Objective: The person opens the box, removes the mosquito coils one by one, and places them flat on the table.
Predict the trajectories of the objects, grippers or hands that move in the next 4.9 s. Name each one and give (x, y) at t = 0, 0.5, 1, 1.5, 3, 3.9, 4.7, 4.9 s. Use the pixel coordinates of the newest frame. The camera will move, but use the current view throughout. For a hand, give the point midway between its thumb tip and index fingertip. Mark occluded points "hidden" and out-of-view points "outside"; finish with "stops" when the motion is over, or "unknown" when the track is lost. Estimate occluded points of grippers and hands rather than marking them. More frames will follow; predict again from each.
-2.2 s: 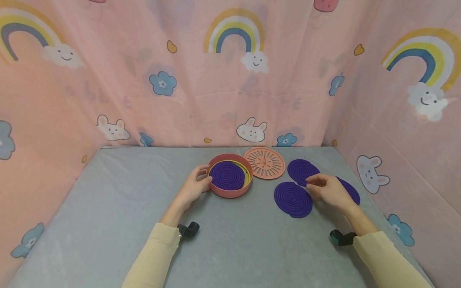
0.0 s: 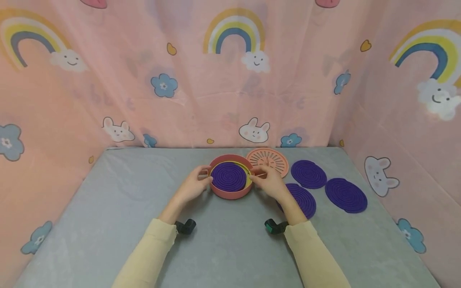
purple spiral mosquito coil: (228, 176) (228, 176) (228, 176) (232, 177) (233, 174) (221, 167) (169, 163) (157, 164)
left hand: (219, 171) (226, 159) (237, 158) (239, 163) (239, 165) (224, 156) (170, 154) (158, 157)

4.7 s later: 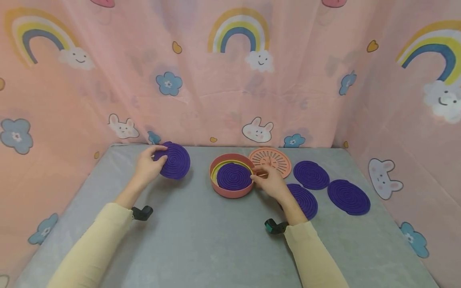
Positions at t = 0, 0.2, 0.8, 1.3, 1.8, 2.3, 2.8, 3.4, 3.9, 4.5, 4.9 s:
purple spiral mosquito coil: (172, 161) (160, 162) (137, 168) (137, 170) stops
left hand: (174, 152) (162, 154) (137, 162) (133, 168) (142, 162) (180, 152) (215, 150) (237, 156) (239, 163) stops

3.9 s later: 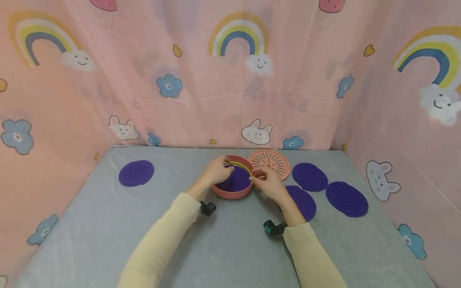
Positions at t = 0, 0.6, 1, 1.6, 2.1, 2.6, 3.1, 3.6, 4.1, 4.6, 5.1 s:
purple spiral mosquito coil: (233, 178) (233, 177) (233, 175) (233, 173) (222, 165) (192, 163) (174, 167) (172, 173) stops
left hand: (239, 164) (238, 164) (236, 164) (237, 164) (223, 157) (194, 156) (174, 160) (170, 167) (171, 166) (200, 161) (227, 157)

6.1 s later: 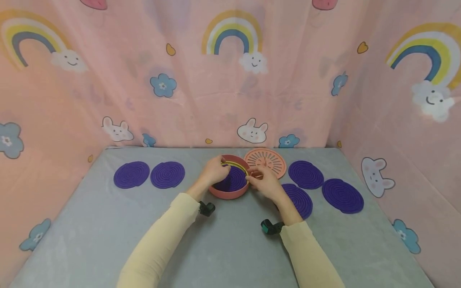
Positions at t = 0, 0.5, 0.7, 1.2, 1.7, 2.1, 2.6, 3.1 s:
purple spiral mosquito coil: (229, 178) (231, 175) (232, 174) (231, 174) (224, 166) (210, 172) (180, 178) hidden
left hand: (234, 164) (233, 161) (234, 161) (238, 165) (229, 159) (216, 163) (186, 170) unknown

